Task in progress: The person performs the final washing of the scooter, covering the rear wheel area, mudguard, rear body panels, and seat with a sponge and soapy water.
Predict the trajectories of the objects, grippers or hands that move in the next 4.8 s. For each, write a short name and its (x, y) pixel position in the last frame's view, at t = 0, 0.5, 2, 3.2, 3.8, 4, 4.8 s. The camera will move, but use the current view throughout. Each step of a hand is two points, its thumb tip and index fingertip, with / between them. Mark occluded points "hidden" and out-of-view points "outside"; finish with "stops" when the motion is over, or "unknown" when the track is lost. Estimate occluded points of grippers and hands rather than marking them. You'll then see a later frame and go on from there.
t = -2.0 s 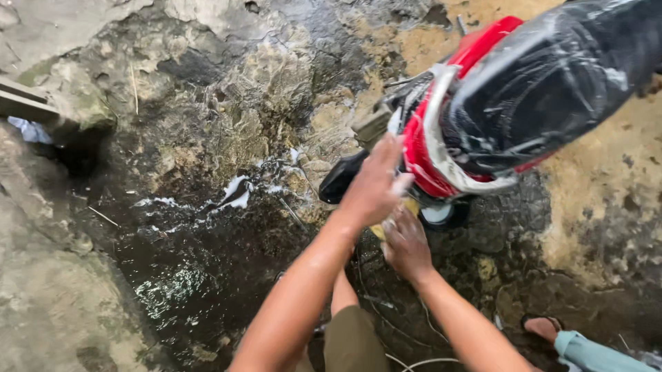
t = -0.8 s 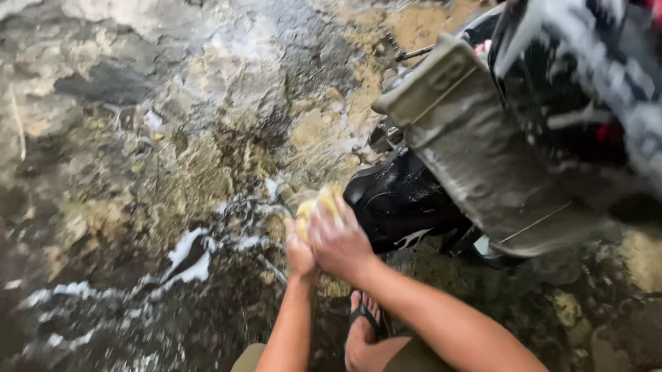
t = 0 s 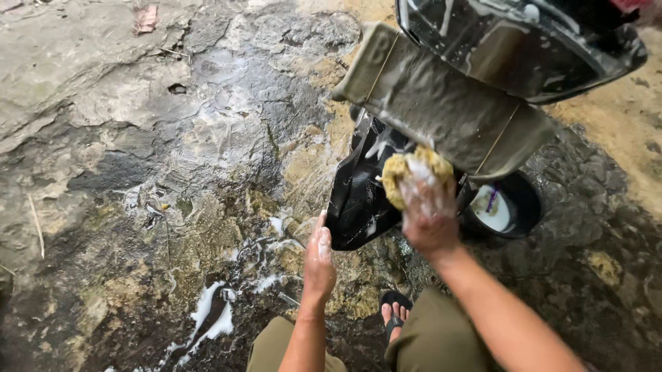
yellow sponge: (416, 177) (362, 181) (422, 84) (426, 66) (459, 77) (430, 85) (476, 73)
left hand: (324, 235)/(325, 218) (334, 228)/(328, 211) (402, 202)/(387, 163) (417, 184)/(403, 142) (422, 188)/(403, 146) (417, 190)/(398, 150) (409, 204)/(395, 164)
right hand: (409, 207)/(399, 194) (367, 211)/(361, 196) (419, 118)/(420, 95) (414, 93)/(434, 60) (445, 128)/(429, 102) (424, 122)/(407, 94) (489, 107)/(437, 95)

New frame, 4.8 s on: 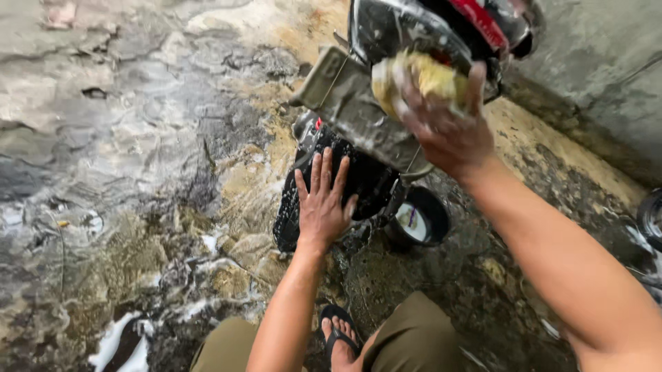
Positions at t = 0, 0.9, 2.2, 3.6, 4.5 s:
yellow sponge: (416, 85) (477, 58) (493, 152) (390, 185) (336, 209)
left hand: (358, 201)/(347, 163) (356, 210)/(344, 169) (369, 199)/(356, 158) (317, 214)/(298, 183) (288, 230)/(282, 197)
right hand: (424, 111)/(387, 99) (441, 100)/(454, 71) (479, 163)/(494, 144) (383, 208)/(386, 191) (331, 234)/(325, 226)

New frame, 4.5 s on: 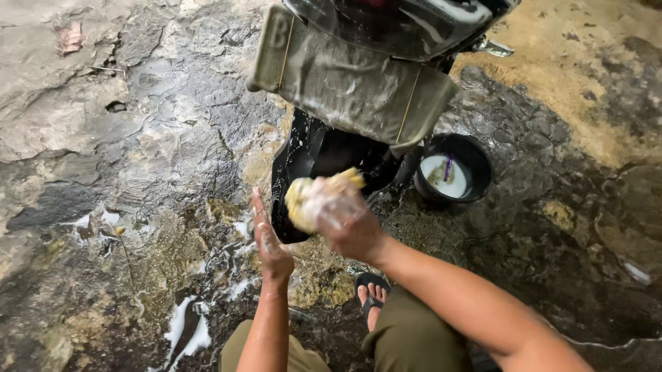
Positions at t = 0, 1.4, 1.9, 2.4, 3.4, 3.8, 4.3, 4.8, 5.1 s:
yellow sponge: (319, 198) (312, 209) (301, 210) (328, 193) (428, 179) (411, 177) (406, 172) (414, 171) (423, 128)
left hand: (265, 232)/(259, 196) (285, 244)/(273, 203) (268, 246)/(260, 211) (270, 236)/(264, 200) (377, 244)/(373, 210) (388, 204)/(373, 181) (391, 195)/(372, 181) (396, 193)/(373, 190) (406, 212)/(383, 173)
right hand: (316, 226)/(310, 219) (303, 232)/(298, 225) (312, 230)/(290, 224) (334, 215)/(318, 211) (423, 210)/(423, 187) (403, 194)/(402, 173) (400, 188)/(407, 164) (424, 182)/(409, 171) (420, 143)/(419, 134)

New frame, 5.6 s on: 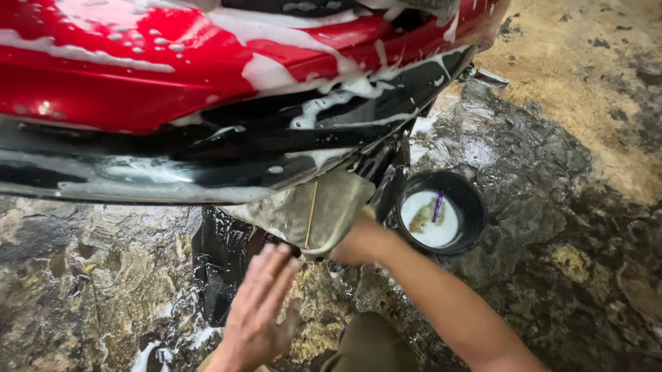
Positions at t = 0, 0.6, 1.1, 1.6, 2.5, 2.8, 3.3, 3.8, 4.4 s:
yellow sponge: (366, 214) (357, 174) (314, 254) (313, 253) (367, 165) (381, 140) (371, 190) (400, 189) (406, 141)
left hand: (301, 307)/(296, 268) (285, 291)/(286, 253) (282, 289)/(288, 252) (280, 289)/(287, 252) (293, 289)/(255, 239) (292, 287)/(255, 238) (322, 297)/(293, 251) (347, 295)/(317, 254) (373, 247)/(345, 213)
right hand: (328, 243)/(323, 249) (347, 218)/(345, 216) (332, 258)/(327, 263) (334, 258)/(317, 256) (348, 189)/(344, 171) (378, 153)/(370, 152) (378, 212)/(366, 194) (398, 209)/(397, 186) (401, 149)/(394, 152)

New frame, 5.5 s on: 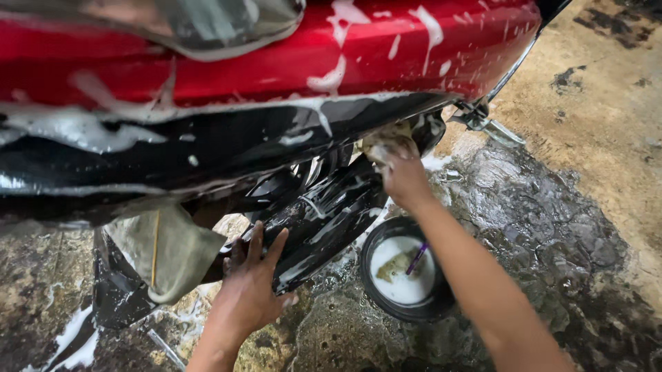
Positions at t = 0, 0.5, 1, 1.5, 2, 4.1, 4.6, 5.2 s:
yellow sponge: (388, 144) (383, 153) (448, 226) (463, 254) (406, 248) hidden hidden hidden
left hand: (296, 303)/(283, 236) (297, 305)/(283, 235) (367, 315)/(377, 273) (405, 299)/(395, 266) (375, 307)/(386, 275) (299, 294)/(296, 235) (308, 293)/(295, 237) (305, 292)/(293, 236)
right hand: (388, 168)/(377, 153) (392, 174)/(384, 159) (460, 232)/(452, 227) (473, 274)/(468, 265) (394, 272)/(396, 259) (374, 74)/(364, 77) (392, 88)/(387, 78) (388, 145)/(386, 131)

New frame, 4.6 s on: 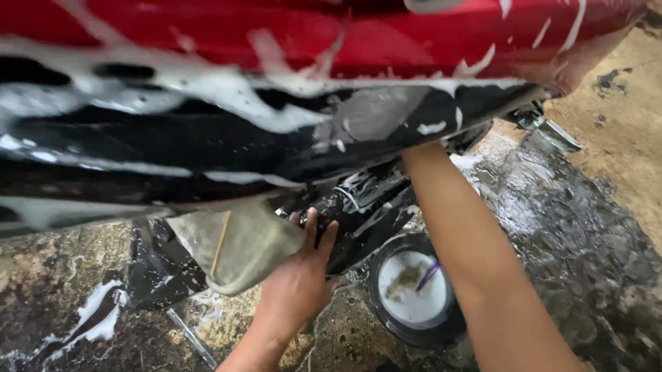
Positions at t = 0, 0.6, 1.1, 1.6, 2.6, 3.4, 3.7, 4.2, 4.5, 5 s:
yellow sponge: hidden hidden (409, 144) (421, 161) outside (522, 33) outside (496, 113) (417, 140) (539, 77)
left hand: (342, 287)/(333, 228) (340, 286)/(332, 227) (340, 282)/(335, 229) (344, 283)/(338, 232) (162, 131)/outside unknown
right hand: (451, 79)/(445, 67) (435, 140)/(435, 124) (442, 131)/(429, 113) (405, 213)/(443, 174) (443, 101)/(465, 32) (493, 139)/(489, 107) outside (490, 116)/(500, 100) (437, 163)/(434, 132) (472, 143)/(578, 98)

